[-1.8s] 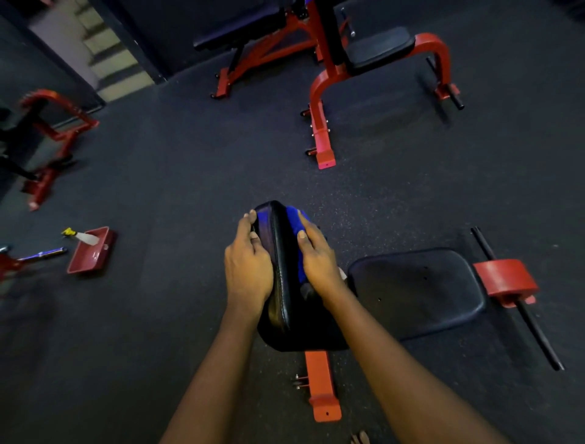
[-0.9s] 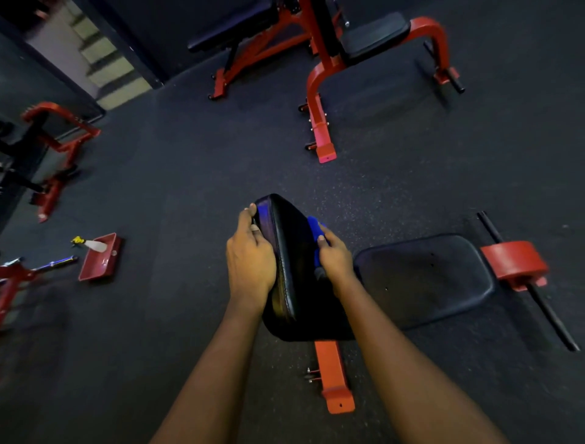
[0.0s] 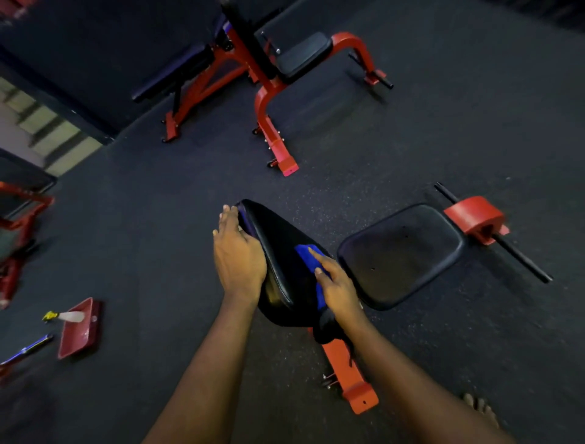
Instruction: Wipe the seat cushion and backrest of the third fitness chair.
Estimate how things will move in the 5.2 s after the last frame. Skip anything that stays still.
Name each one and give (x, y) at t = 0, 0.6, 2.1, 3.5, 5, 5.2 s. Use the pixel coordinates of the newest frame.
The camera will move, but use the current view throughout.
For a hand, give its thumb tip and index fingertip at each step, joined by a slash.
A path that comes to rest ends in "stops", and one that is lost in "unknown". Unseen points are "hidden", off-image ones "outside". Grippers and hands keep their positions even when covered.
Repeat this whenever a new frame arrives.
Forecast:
blue and black cleaning cloth: (319, 279) (294, 237) (349, 281) (309, 293) (352, 310) (359, 311)
left hand: (232, 235)/(229, 209) (236, 229)/(235, 203) (237, 229)/(233, 204) (244, 224)/(233, 206) (278, 290)/(293, 279) (276, 291)/(291, 282)
right hand: (315, 271)/(310, 250) (294, 238)/(282, 214) (345, 273)/(341, 267) (311, 280)/(303, 261) (353, 309)/(359, 297) (362, 309)/(363, 299)

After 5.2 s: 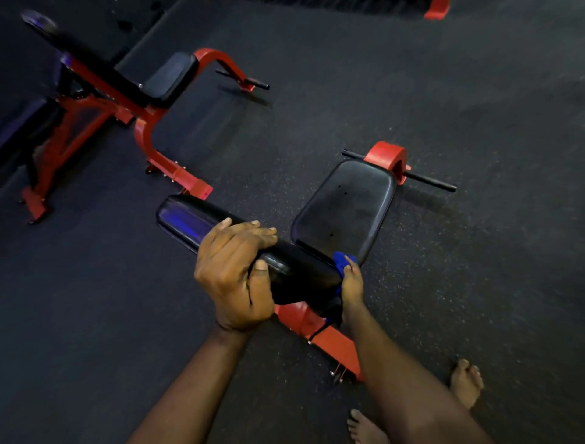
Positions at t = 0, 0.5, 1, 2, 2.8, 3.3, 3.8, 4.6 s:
blue and black cleaning cloth: (340, 275) (325, 261) (318, 253) (262, 232) (212, 214) (178, 197) (167, 222) (217, 253)
left hand: (262, 254)/(273, 241) (259, 248)/(270, 239) (206, 172)/(195, 169) (182, 192)/(161, 183) (169, 197)/(163, 188) (139, 261)/(143, 234) (83, 286)/(90, 261) (132, 240)/(142, 223)
right hand: (343, 270)/(338, 261) (319, 255)/(312, 253) (315, 247)/(313, 246) (264, 231)/(260, 238) (209, 211)/(218, 222) (152, 189)/(162, 201) (153, 250)/(139, 222) (198, 265)/(205, 204)

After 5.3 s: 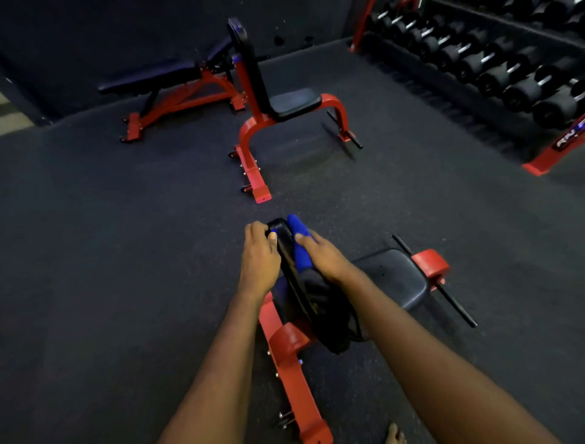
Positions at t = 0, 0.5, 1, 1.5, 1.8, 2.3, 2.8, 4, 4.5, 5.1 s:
blue and black cleaning cloth: (304, 256) (322, 271) (329, 281) (312, 258) (310, 257) (327, 276) (312, 255) (340, 310) (339, 312) (403, 340)
left hand: (271, 234)/(269, 235) (271, 233)/(270, 233) (283, 224)/(277, 231) (271, 222)/(286, 235) (279, 219)/(274, 220) (277, 223)/(280, 228) (288, 223)/(279, 218) (292, 221)/(289, 217) (290, 218)/(302, 240) (331, 294)/(341, 313)
right hand: (292, 238)/(291, 233) (313, 265)/(309, 254) (323, 275)/(318, 265) (303, 244)/(298, 234) (311, 257)/(305, 256) (324, 270)/(317, 251) (309, 248)/(305, 226) (339, 309)/(335, 304) (340, 307)/(332, 299) (404, 322)/(389, 293)

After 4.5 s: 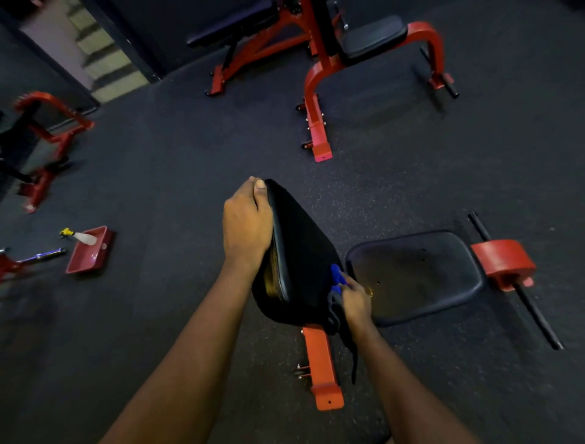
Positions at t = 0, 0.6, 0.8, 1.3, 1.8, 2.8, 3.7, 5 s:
blue and black cleaning cloth: (337, 291) (351, 343) (405, 359) (494, 304) (434, 290) (457, 284) (440, 259) (449, 277)
left hand: (257, 181)/(266, 206) (243, 273)/(262, 296) (280, 308)/(304, 317) (399, 312)/(405, 313) (381, 316)/(372, 314) (391, 316)/(372, 326) stops
right hand: (337, 286)/(335, 276) (353, 324)/(346, 286) (403, 334)/(393, 291) (490, 287)/(470, 261) (428, 284)/(412, 271) (445, 283)/(430, 269) (427, 260)/(414, 247) (433, 279)/(419, 266)

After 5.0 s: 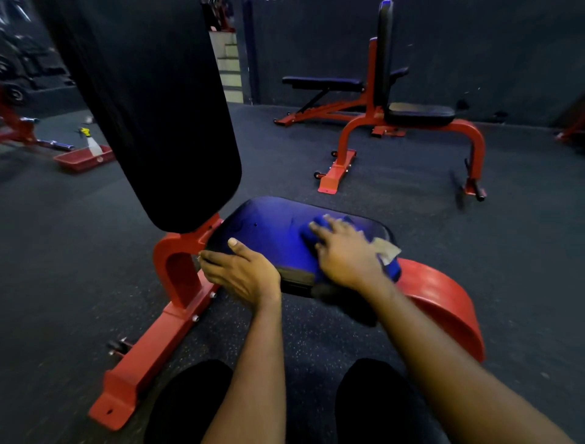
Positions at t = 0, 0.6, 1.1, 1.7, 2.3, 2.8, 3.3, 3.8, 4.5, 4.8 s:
blue and black cleaning cloth: (344, 259) (362, 263) (352, 269) (297, 276) (250, 252) (270, 218) (280, 210) (306, 212) (277, 212) (293, 236)
left hand: (231, 241)/(203, 252) (233, 243)/(202, 252) (232, 242)/(202, 251) (152, 215)/(136, 212) (141, 188)/(138, 180) (125, 174)/(144, 183) (126, 179)/(150, 189) (129, 180)/(148, 195) stops
right hand: (319, 244)/(313, 223) (358, 247)/(351, 228) (339, 251)/(334, 231) (268, 273)/(261, 249) (218, 243)/(212, 229) (251, 206)/(246, 195) (264, 196)/(262, 189) (289, 198)/(289, 192) (255, 196)/(250, 189) (275, 225)/(257, 213)

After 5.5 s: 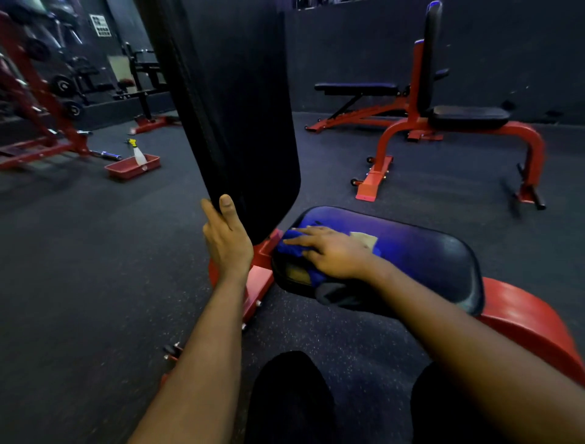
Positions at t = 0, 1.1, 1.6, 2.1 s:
blue and black cleaning cloth: (329, 264) (372, 287) (432, 290) (429, 272)
left hand: (223, 199)/(211, 197) (249, 243)/(245, 257) (277, 243)/(272, 255) (278, 242)/(272, 256)
right hand: (307, 249)/(287, 237) (347, 275)/(329, 255) (421, 271)/(409, 246) (414, 252)/(404, 231)

